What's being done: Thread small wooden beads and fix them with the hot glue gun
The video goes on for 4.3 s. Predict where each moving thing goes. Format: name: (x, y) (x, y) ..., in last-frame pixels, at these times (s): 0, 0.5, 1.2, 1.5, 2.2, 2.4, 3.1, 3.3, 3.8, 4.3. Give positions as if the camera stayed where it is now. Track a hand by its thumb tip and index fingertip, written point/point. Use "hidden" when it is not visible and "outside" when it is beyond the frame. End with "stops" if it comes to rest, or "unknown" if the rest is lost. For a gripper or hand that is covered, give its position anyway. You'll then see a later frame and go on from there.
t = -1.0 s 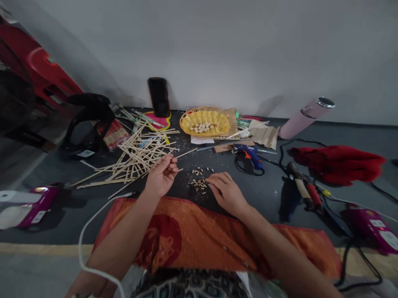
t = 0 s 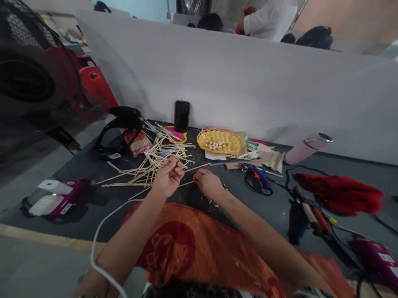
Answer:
pile of tiny wooden pieces: (210, 199) (210, 199) (210, 199) (211, 198) (212, 198) (208, 195) (224, 205) (226, 201) (231, 191) (234, 194)
thin wooden stick: (184, 185) (191, 174) (192, 170) (199, 170) stops
left hand: (177, 162)/(177, 159) (175, 162)/(175, 161) (181, 163)/(181, 162) (183, 163)/(183, 162) (194, 171)/(195, 170) (196, 173)/(197, 171) (199, 175)/(199, 174) (198, 175)/(199, 174) (199, 175)/(199, 174) (205, 180)/(205, 179)
right hand: (197, 180)/(195, 180) (208, 172)/(207, 173) (193, 180)/(192, 180) (198, 190)/(196, 186) (219, 193)/(208, 189) (209, 197)/(204, 186) (220, 207)/(219, 197) (222, 198)/(221, 198) (238, 185)/(227, 178) (242, 203)/(240, 193)

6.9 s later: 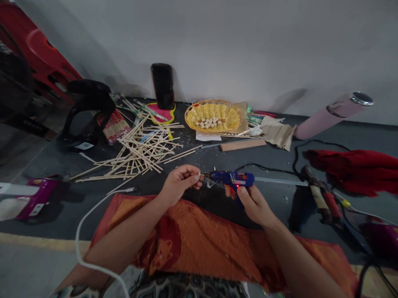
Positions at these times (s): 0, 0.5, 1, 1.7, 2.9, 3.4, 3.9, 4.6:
blue hot glue gun: (233, 180) (233, 180) (234, 180) (234, 180) (258, 149) (263, 151) stops
small wooden bead assembly: (200, 175) (200, 174) (201, 175) (201, 176) (200, 175) (201, 178) (203, 180) (207, 183)
left hand: (199, 177)/(199, 173) (199, 177)/(199, 173) (199, 177)/(199, 174) (201, 178)/(196, 174) (199, 178)/(195, 175) (201, 180)/(197, 176) (202, 183)/(201, 177) (206, 186)/(207, 183)
right hand: (239, 187)/(230, 194) (238, 187)/(230, 194) (239, 187)/(229, 193) (239, 187)/(228, 192) (261, 145)/(262, 154) (237, 188)/(237, 189) (230, 181)/(227, 181) (211, 186)/(209, 189)

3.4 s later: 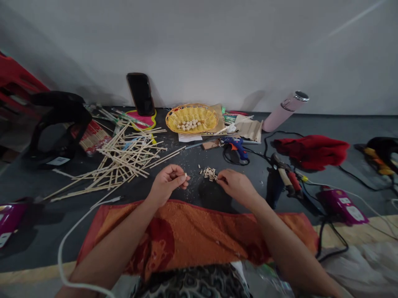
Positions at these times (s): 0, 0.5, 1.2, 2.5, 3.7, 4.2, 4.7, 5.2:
small wooden bead assembly: (186, 175) (188, 176) (192, 178) (191, 178) (194, 180) (195, 181) stops
left hand: (186, 177)/(183, 174) (187, 179)/(186, 174) (191, 181)/(192, 179) (189, 180)/(190, 178) (192, 183)/(195, 182) (191, 184)/(194, 181) stops
right hand: (220, 180)/(220, 181) (212, 174)/(210, 174) (195, 180)/(195, 184) (218, 176)/(216, 177) (200, 181)/(199, 184) (200, 182)/(199, 186) (198, 183)/(199, 183) (198, 183)/(196, 185)

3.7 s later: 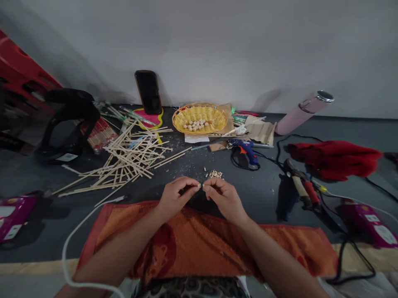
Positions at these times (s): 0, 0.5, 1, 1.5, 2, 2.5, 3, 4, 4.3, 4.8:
small wooden bead assembly: (199, 185) (200, 186) (200, 188) (201, 189) (200, 189) (200, 189) (200, 190) (200, 195) stops
left hand: (197, 188)/(200, 187) (196, 189)/(199, 186) (196, 191)/(200, 188) (196, 192)/(201, 189) (195, 193)/(200, 189) (197, 192)/(201, 188) (200, 193)/(200, 191) (199, 196)/(200, 194) (200, 195)/(199, 192) (199, 197)/(201, 195)
right hand: (206, 187)/(205, 189) (205, 187)/(204, 191) (204, 188)/(205, 189) (203, 188)/(201, 190) (203, 189)/(199, 189) (203, 190)/(200, 191) (205, 195)/(202, 186) stops

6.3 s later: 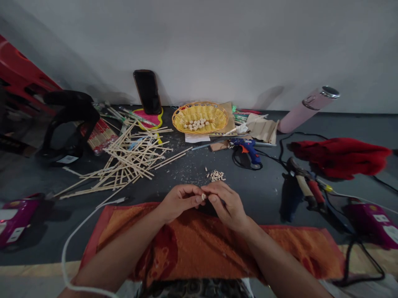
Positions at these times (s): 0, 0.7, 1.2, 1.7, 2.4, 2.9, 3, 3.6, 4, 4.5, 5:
left hand: (203, 200)/(205, 199) (200, 196)/(203, 198) (202, 197)/(203, 197) (201, 196)/(200, 195) (201, 196)/(202, 196) stops
right hand: (212, 196)/(203, 190) (208, 199)/(201, 195) (207, 196)/(206, 197) (205, 199)/(202, 194) (207, 198)/(203, 193) (206, 197)/(201, 192) (206, 197)/(201, 192) (207, 198)/(200, 194) (206, 198)/(199, 197) (210, 196)/(203, 189) (205, 199)/(199, 193)

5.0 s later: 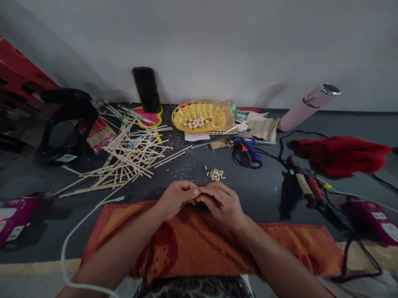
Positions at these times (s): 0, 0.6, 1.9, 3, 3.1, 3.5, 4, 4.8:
blue hot glue gun: (248, 145) (248, 145) (248, 145) (248, 145) (248, 145) (248, 145) (248, 145) (251, 155)
small wooden bead assembly: (198, 194) (200, 200) (201, 190) (200, 191) (201, 192) (197, 188) (192, 180) (187, 175)
left hand: (200, 191)/(199, 196) (201, 193)/(200, 200) (199, 189)/(204, 188) (200, 190)/(202, 195) (201, 192)/(202, 195) (196, 188)/(198, 188) (190, 180)/(194, 181) (185, 175)/(189, 177)
right hand: (204, 197)/(199, 191) (207, 196)/(200, 195) (204, 197)/(200, 189) (206, 195)/(199, 188) (206, 195)/(198, 188) (209, 192)/(202, 185) (225, 170)/(221, 162) (246, 168)/(244, 160)

